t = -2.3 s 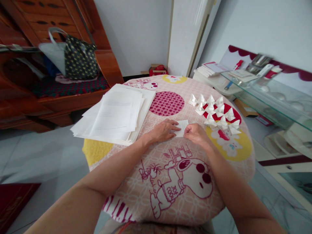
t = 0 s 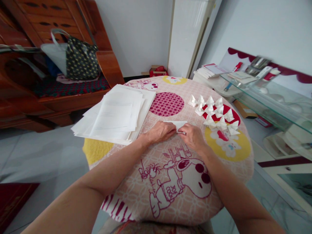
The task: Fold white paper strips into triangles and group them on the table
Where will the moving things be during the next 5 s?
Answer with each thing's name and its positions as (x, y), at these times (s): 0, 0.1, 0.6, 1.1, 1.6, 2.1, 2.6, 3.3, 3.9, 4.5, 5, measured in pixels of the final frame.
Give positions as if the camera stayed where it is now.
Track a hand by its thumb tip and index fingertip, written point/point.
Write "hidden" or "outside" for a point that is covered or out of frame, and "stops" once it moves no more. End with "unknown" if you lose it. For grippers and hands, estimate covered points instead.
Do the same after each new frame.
left hand: (175, 131)/(173, 134) (174, 130)/(174, 132) (172, 131)/(175, 133) (170, 135)/(168, 136) (168, 129)/(169, 124) (168, 128)/(168, 122) (168, 128)/(168, 121) (168, 128)/(168, 122) (172, 130)/(176, 129) (167, 134)/(176, 130) (172, 134)/(181, 133)
right hand: (179, 134)/(178, 135) (180, 133)/(179, 136) (185, 133)/(183, 135) (184, 137)/(186, 140) (182, 131)/(183, 125) (183, 131)/(183, 127) (183, 131)/(182, 127) (184, 131)/(181, 128) (182, 132)/(182, 130) (182, 133)/(182, 130) (186, 133)/(185, 134)

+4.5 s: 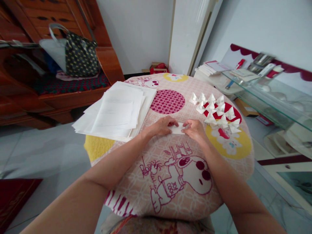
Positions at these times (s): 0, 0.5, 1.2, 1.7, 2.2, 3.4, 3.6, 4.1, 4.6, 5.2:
left hand: (168, 131)/(177, 127) (172, 132)/(181, 130) (173, 131)/(182, 132) (173, 131)/(182, 131) (173, 131)/(183, 131) (173, 130)/(181, 120) (173, 128)/(180, 122) (173, 123)/(176, 124) (174, 123)/(177, 122) (169, 124)/(174, 130)
right hand: (182, 131)/(182, 128) (187, 131)/(186, 132) (186, 132)/(186, 135) (180, 131)/(182, 133) (187, 134)/(185, 133) (184, 128)/(183, 128) (184, 129)/(183, 129) (181, 131)/(181, 131) (184, 130)/(183, 133) (179, 136)/(179, 128)

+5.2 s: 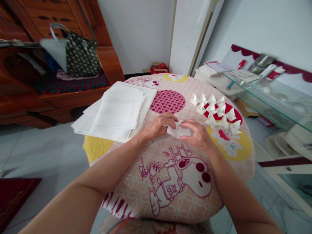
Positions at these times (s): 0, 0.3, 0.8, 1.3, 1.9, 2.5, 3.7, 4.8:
left hand: (168, 125)/(174, 130) (168, 132)/(172, 136) (169, 135)/(172, 139) (171, 131)/(172, 133) (171, 130)/(172, 131) (169, 129)/(169, 130) stops
right hand: (179, 137)/(179, 129) (178, 141)/(176, 138) (179, 139)/(176, 142) (178, 139)/(177, 141) (178, 141)/(179, 144) (177, 141)/(178, 143) (178, 140)/(177, 141) (178, 140)/(177, 140)

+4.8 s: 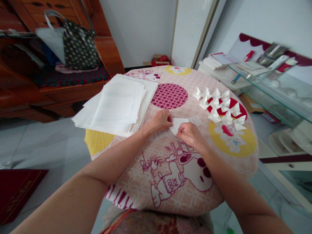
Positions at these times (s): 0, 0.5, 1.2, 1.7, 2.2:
left hand: (170, 124)/(170, 125) (170, 124)/(170, 126) (170, 124)/(172, 122) (163, 123)/(172, 121) (169, 126)/(177, 127)
right hand: (180, 135)/(178, 135) (179, 134)/(173, 125) (180, 135)/(172, 127) (179, 134)/(173, 127) (179, 135)/(172, 129)

